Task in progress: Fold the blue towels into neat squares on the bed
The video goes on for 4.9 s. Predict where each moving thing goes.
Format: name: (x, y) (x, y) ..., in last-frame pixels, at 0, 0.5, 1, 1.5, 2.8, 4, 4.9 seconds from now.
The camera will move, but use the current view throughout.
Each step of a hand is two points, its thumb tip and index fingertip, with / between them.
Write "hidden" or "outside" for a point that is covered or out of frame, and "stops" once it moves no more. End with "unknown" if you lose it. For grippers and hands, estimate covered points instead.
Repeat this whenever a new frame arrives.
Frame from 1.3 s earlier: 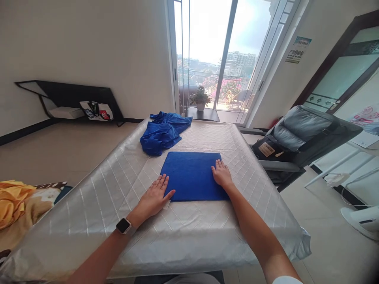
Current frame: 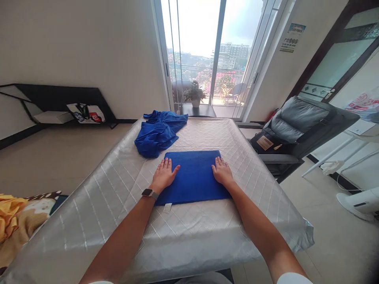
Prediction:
left hand: (179, 167)/(169, 160) (179, 167)/(169, 160) (175, 167)/(164, 161) (221, 163)/(218, 156) (179, 158)/(172, 153) (176, 160)/(168, 154) (197, 171)/(193, 162)
right hand: (213, 166)/(216, 158) (212, 156)/(215, 149) (212, 156)/(214, 151) (213, 159)/(214, 151) (213, 156)/(215, 150) (212, 166)/(216, 158) (213, 165)/(215, 158)

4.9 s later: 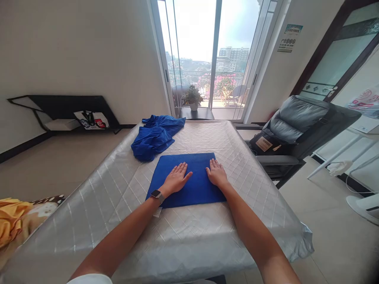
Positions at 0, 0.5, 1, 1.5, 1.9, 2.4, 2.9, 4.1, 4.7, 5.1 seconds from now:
left hand: (190, 174)/(188, 165) (173, 173)/(169, 165) (169, 171)/(163, 164) (170, 172)/(164, 164) (168, 172)/(162, 164) (209, 161)/(206, 156) (174, 161)/(168, 155) (182, 161)/(175, 154) (193, 179)/(190, 169) (171, 190)/(167, 177)
right hand: (207, 168)/(210, 160) (207, 167)/(211, 160) (208, 167)/(210, 160) (205, 159)/(209, 153) (205, 159)/(209, 153) (206, 160)/(209, 153) (205, 159)/(209, 153) (205, 171)/(209, 163) (206, 172)/(210, 164) (206, 175)/(208, 165)

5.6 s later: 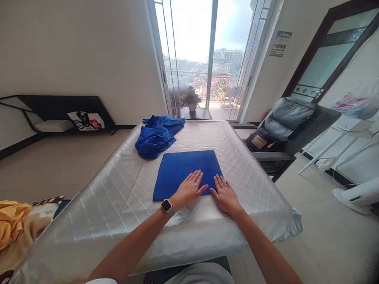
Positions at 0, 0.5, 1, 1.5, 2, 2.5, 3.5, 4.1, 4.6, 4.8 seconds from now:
left hand: (205, 186)/(202, 174) (182, 194)/(180, 181) (169, 202)/(163, 189) (188, 188)/(188, 177) (199, 172)/(195, 164) (169, 172)/(163, 166) (168, 172)/(163, 166) (190, 158)/(187, 157) (201, 158)/(198, 153) (180, 158)/(174, 153)
right hand: (211, 189)/(214, 178) (211, 189)/(213, 178) (211, 186)/(213, 176) (208, 169)/(212, 162) (209, 170)/(212, 163) (208, 170)/(212, 163) (207, 156)/(210, 151) stops

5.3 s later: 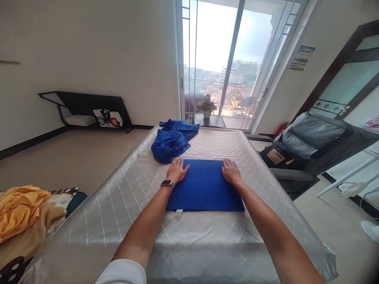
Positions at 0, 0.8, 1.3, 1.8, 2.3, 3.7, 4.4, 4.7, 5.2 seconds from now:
left hand: (189, 165)/(182, 159) (212, 164)/(205, 159) (209, 168)/(204, 162) (190, 167)/(183, 161) (194, 166)/(186, 159) (201, 181)/(194, 169) (177, 205)/(179, 190) (176, 217)/(180, 203) (186, 213)/(185, 205)
right hand: (221, 167)/(223, 160) (219, 168)/(222, 161) (219, 167)/(222, 161) (221, 169)/(224, 162) (220, 175)/(224, 168) (225, 200)/(227, 188) (225, 202)/(227, 190) (236, 212)/(231, 208) (237, 207)/(234, 210)

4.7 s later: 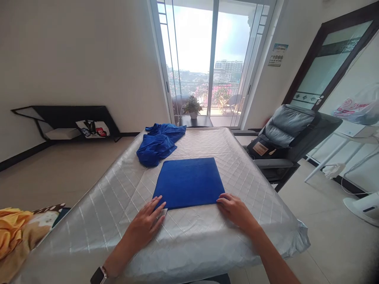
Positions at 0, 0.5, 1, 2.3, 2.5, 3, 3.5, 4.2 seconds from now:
blue towel: (189, 181) (189, 181) (188, 180) (212, 204) (211, 155) (210, 135) (211, 143) (211, 141)
left hand: (163, 216)/(166, 202) (173, 210)/(171, 203) (158, 207)/(164, 203) (166, 158)/(169, 156) (179, 126)/(179, 129) (191, 142)/(192, 142) (194, 150)/(194, 152) (158, 143)/(156, 143)
right hand: (219, 203)/(215, 200) (221, 198)/(219, 201) (221, 192)/(217, 193) (258, 157)/(252, 151) (243, 127)/(241, 127) (233, 140)/(230, 140) (232, 150)/(230, 149) (230, 150)/(229, 150)

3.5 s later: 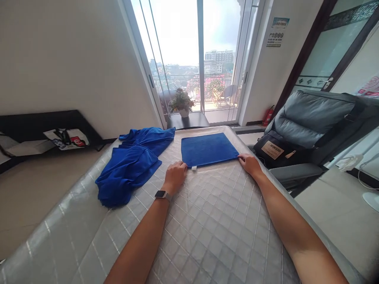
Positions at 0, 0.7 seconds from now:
left hand: (185, 167)/(186, 168) (130, 163)/(127, 161)

